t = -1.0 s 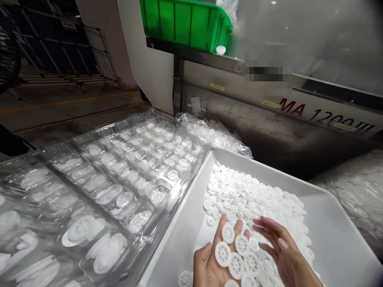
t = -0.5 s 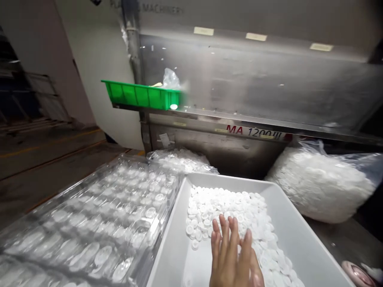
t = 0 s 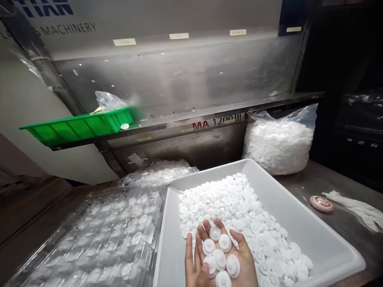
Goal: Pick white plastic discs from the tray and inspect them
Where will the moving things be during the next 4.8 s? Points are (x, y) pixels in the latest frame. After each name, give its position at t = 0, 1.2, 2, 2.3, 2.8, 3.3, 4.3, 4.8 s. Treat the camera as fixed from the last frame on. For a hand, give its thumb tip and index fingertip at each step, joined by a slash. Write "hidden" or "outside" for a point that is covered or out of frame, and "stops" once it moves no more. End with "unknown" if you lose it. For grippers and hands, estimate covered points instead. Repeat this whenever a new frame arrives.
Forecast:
handful of white plastic discs: (220, 257) (228, 251) (226, 255) (220, 251) (215, 259) (209, 259) (201, 270) (205, 272)
left hand: (206, 250)/(189, 237) (218, 240)/(211, 232) (217, 245)/(207, 236) (210, 241)/(208, 238) (209, 244)/(201, 236) (203, 245)/(197, 236) (197, 254)/(197, 240) (198, 256)/(202, 236)
right hand: (229, 229)/(214, 230) (235, 223)/(233, 235) (235, 222)/(231, 238) (239, 223)/(234, 235) (234, 227)/(228, 229) (215, 264)/(211, 250) (232, 232)/(231, 252) unknown

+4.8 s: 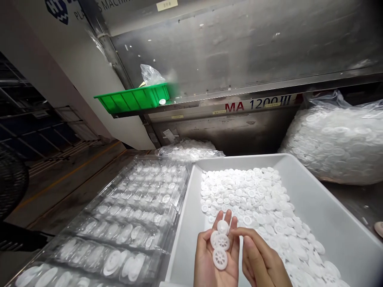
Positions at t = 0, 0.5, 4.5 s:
handful of white plastic discs: (220, 244) (222, 249) (189, 266)
left hand: (215, 229)/(221, 213) (219, 229)/(223, 213) (180, 238)/(186, 235)

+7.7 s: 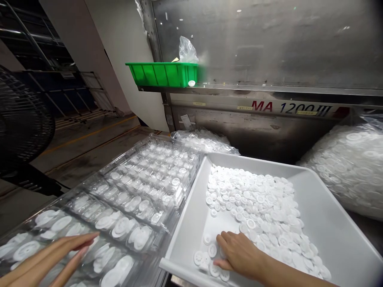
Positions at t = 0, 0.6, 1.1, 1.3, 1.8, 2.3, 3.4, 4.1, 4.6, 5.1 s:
bunch of four white plastic discs: hidden hidden (243, 233) (236, 234) (221, 235) (224, 234) (230, 235) (227, 233) (227, 232) (223, 229)
right hand: (217, 260)/(220, 248) (217, 261)/(218, 250) (224, 221)/(225, 236) (213, 239)/(215, 244) (234, 247)/(223, 223) (238, 244)/(235, 236) (234, 217)/(233, 218) (243, 236)/(236, 222) (244, 237)/(236, 221) (233, 233)/(230, 238)

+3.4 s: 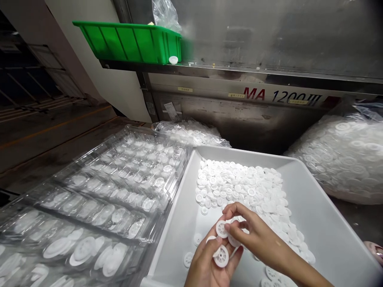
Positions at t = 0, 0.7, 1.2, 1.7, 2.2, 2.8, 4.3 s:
bunch of four white plastic discs: (223, 242) (220, 239) (220, 239) (215, 234) (211, 231) (212, 230) (214, 231)
left hand: (220, 232)/(220, 221) (216, 234)/(215, 222) (216, 233)/(216, 218) (207, 228)/(212, 214) (201, 224)/(203, 209) (197, 225)/(205, 209) (192, 225)/(208, 208)
right hand: (227, 223)/(227, 223) (237, 243)/(230, 227) (239, 245)/(230, 228) (228, 245)/(224, 250) (233, 245)/(228, 251) (241, 230)/(228, 218) (236, 237)/(225, 214)

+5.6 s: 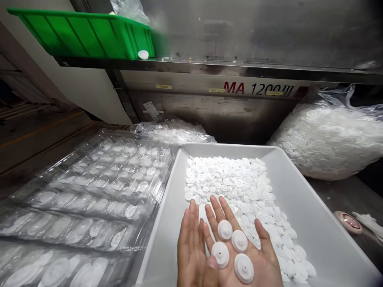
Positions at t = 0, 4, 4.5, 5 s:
bunch of four white plastic discs: hidden (203, 233) (188, 257) (196, 256)
left hand: (208, 248)/(189, 213) (177, 249)/(191, 235) (180, 236)/(187, 218) (186, 233)/(196, 215)
right hand: (257, 214)/(226, 199) (188, 219)/(190, 237) (204, 263)/(192, 227) (209, 255)/(199, 242)

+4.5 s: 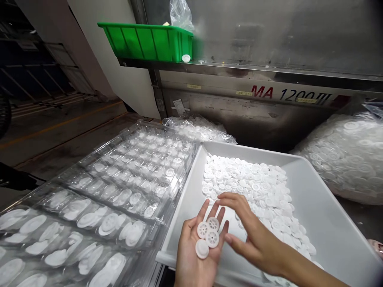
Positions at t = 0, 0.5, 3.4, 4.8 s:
bunch of four white plastic discs: (208, 236) (214, 237) (221, 230) (219, 228)
left hand: (202, 217)/(207, 205) (208, 216)/(215, 203) (211, 217)/(218, 209) (208, 214)/(214, 212)
right hand: (224, 242)/(216, 210) (228, 238)/(219, 225) (236, 236)/(236, 220) (245, 229)/(249, 219)

